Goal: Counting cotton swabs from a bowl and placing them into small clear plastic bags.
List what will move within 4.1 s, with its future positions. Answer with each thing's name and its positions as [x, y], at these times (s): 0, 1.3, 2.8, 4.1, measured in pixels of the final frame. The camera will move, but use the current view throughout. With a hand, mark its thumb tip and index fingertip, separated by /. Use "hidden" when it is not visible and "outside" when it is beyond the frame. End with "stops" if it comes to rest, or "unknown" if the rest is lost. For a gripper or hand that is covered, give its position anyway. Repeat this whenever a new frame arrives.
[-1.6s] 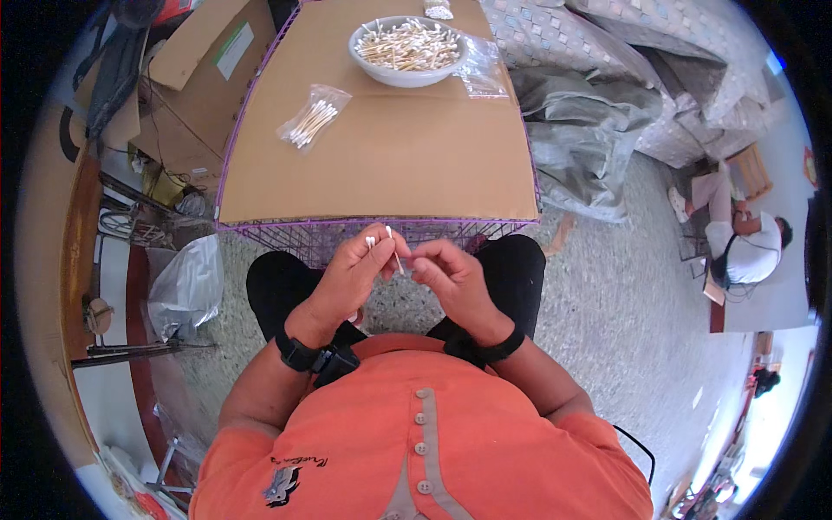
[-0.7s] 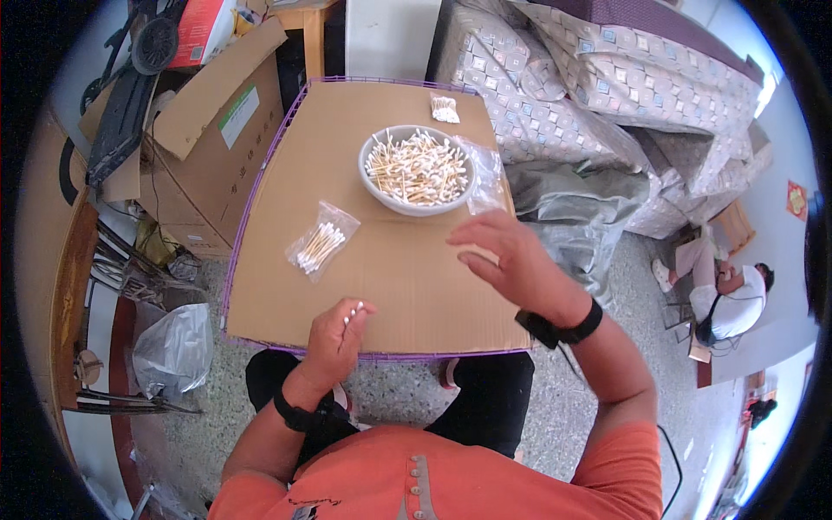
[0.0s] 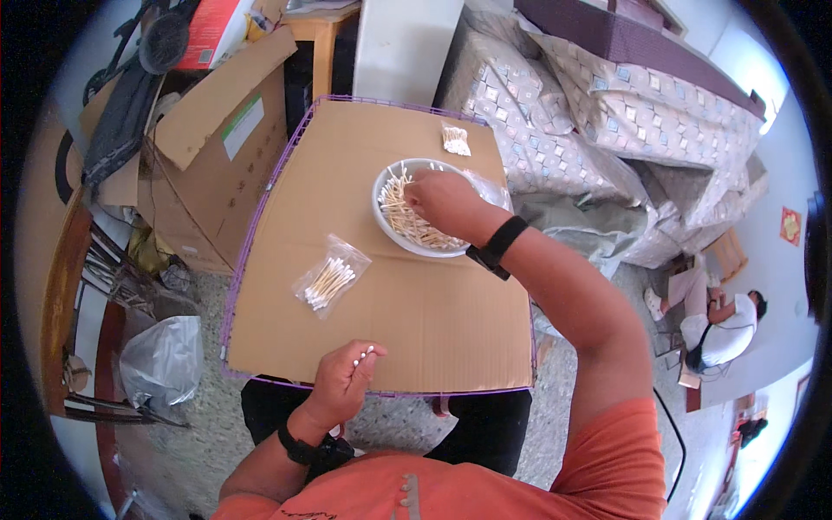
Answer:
bunch of cotton swabs: [363, 357] [357, 330] [354, 305] [382, 319]
cotton swab: hidden [449, 269] [398, 313] [412, 319]
left hand: [372, 355]/[380, 354] [373, 331]/[378, 333] [382, 308]/[381, 308] [402, 324]/[405, 325]
right hand: [418, 205]/[419, 202] [469, 263]/[474, 260] [411, 323]/[414, 320] [422, 319]/[420, 314]

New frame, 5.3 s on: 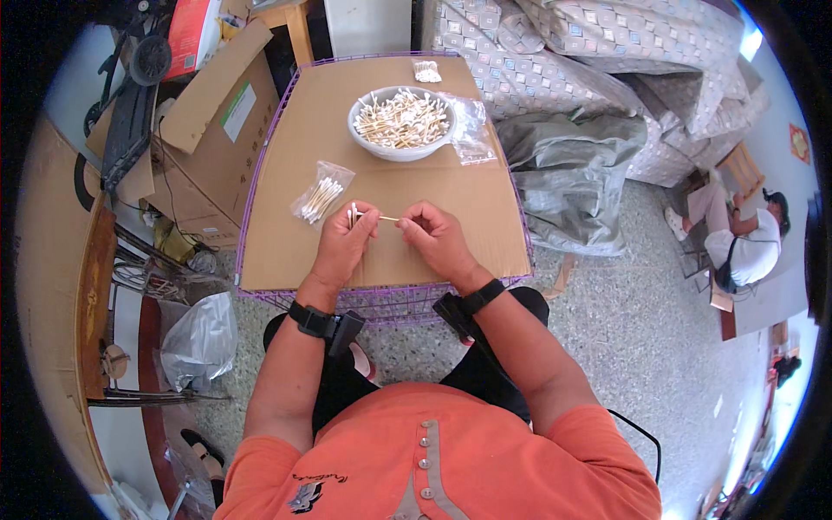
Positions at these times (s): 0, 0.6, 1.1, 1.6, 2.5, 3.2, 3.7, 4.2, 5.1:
bunch of cotton swabs: [352, 214] [355, 215] [345, 208] [359, 210] [362, 210] [362, 211] [362, 208] [356, 207] [380, 224]
cotton swab: [389, 218] [386, 225] [367, 223] hidden hidden hidden hidden hidden hidden
cotton swab: hidden hidden hidden hidden hidden hidden [409, 123] [404, 210] [408, 222]
left hand: [375, 213]/[377, 219] [375, 212]/[381, 220] [356, 201]/[372, 215] [371, 207]/[383, 214] [376, 207]/[387, 215] [376, 210]/[387, 218] [376, 208]/[388, 216] [373, 204]/[384, 209] [396, 226]/[392, 222]
right hand: [403, 223]/[404, 225] [395, 234]/[400, 232] [397, 232]/[400, 230] [398, 231]/[399, 229] [425, 144]/[424, 129] [402, 148]/[404, 139] [406, 125]/[408, 126] [408, 214]/[408, 217] [410, 221]/[409, 218]

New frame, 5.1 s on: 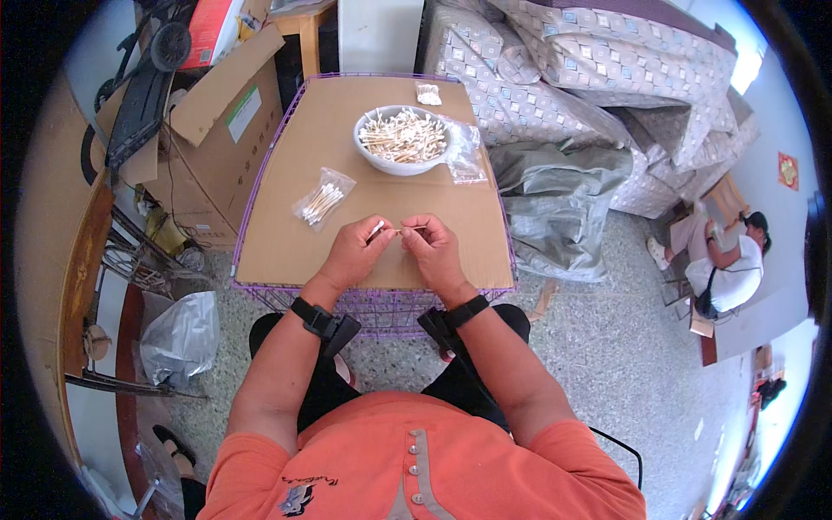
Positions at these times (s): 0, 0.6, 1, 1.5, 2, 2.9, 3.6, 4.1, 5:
bunch of cotton swabs: [376, 231] [354, 221] [358, 224] [358, 221] [360, 224] [361, 222] [365, 225] [371, 297] [356, 340]
cotton swab: [402, 231] [385, 231] [386, 232] [384, 231] [385, 232] [386, 232] [399, 225] [391, 278] [387, 354]
left hand: [391, 234]/[387, 231] [376, 221]/[379, 225] [376, 221]/[382, 227] [374, 220]/[381, 227] [376, 221]/[383, 229] [377, 222]/[384, 228] [380, 224]/[386, 228] [396, 300]/[398, 304] [378, 339]/[387, 345]
right hand: [404, 231]/[403, 228] [394, 240]/[393, 233] [393, 241]/[396, 237] [395, 240]/[394, 236] [395, 240]/[394, 235] [393, 242]/[394, 238] [408, 232]/[409, 229] [395, 285]/[394, 279] [395, 367]/[398, 365]

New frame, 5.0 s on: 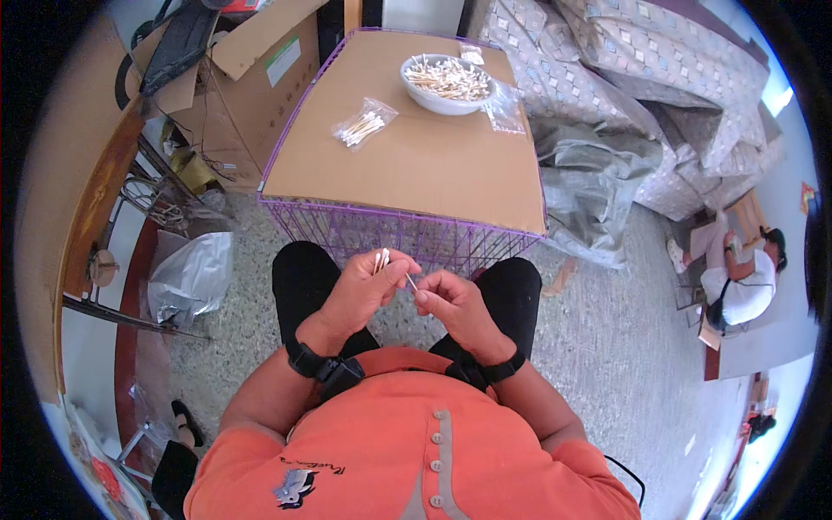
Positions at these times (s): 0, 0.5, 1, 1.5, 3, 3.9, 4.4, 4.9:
bunch of cotton swabs: [381, 261] [408, 288] [412, 278] [398, 283] [367, 267] [401, 139] [392, 151] [399, 158]
cotton swab: [411, 281] [428, 308] [427, 299] [411, 296] hidden hidden hidden hidden
left hand: [404, 262]/[412, 271] [423, 289]/[436, 303] [424, 280]/[443, 289] [402, 267]/[421, 284] [374, 267]/[382, 279] [424, 145]/[425, 147] [409, 152]/[407, 150] [417, 160]/[417, 165]
right hand: [417, 296]/[420, 296] [429, 312]/[431, 307] [431, 309]/[434, 307] [434, 298]/[434, 294] [458, 76]/[462, 75] [438, 152]/[439, 151] [436, 159]/[437, 155] [428, 164]/[428, 159]

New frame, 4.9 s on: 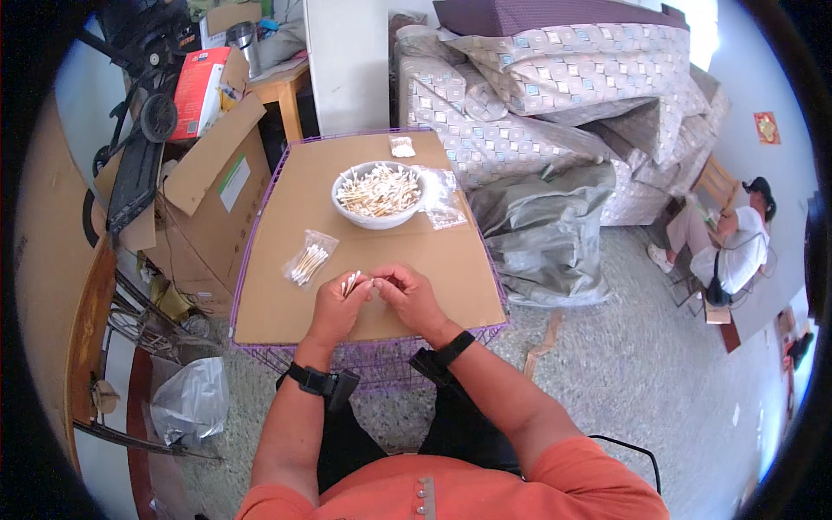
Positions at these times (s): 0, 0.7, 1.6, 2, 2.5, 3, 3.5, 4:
right hand: [378, 282]/[377, 276] [390, 271]/[390, 269] [391, 270]/[392, 270] [379, 283]/[381, 281] stops

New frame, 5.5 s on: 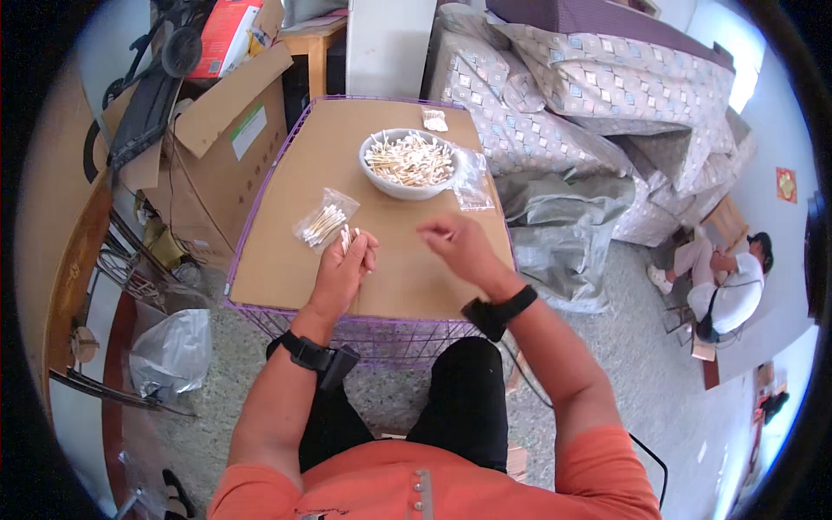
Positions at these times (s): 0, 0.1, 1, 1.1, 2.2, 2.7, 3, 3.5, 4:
bunch of cotton swabs: [347, 240] [349, 240] [368, 243] [368, 244] [364, 238] [396, 253] [390, 249] [393, 290] [394, 365]
cotton swab: hidden hidden [421, 160] [422, 162] [401, 245] [417, 246] [406, 247] hidden hidden
left hand: [363, 235]/[374, 247] [363, 235]/[375, 247] [381, 242]/[385, 247] [382, 242]/[386, 248] [383, 241]/[388, 239] [401, 256]/[397, 252] [398, 254]/[391, 251] [407, 296]/[413, 304] [417, 377]/[419, 385]
right hand: [424, 238]/[421, 233] [436, 215]/[433, 210] [424, 164]/[421, 160] [424, 164]/[423, 161] [417, 250]/[416, 246] [421, 244]/[422, 238] [416, 247]/[411, 241] [417, 287]/[410, 268] [416, 397]/[405, 326]

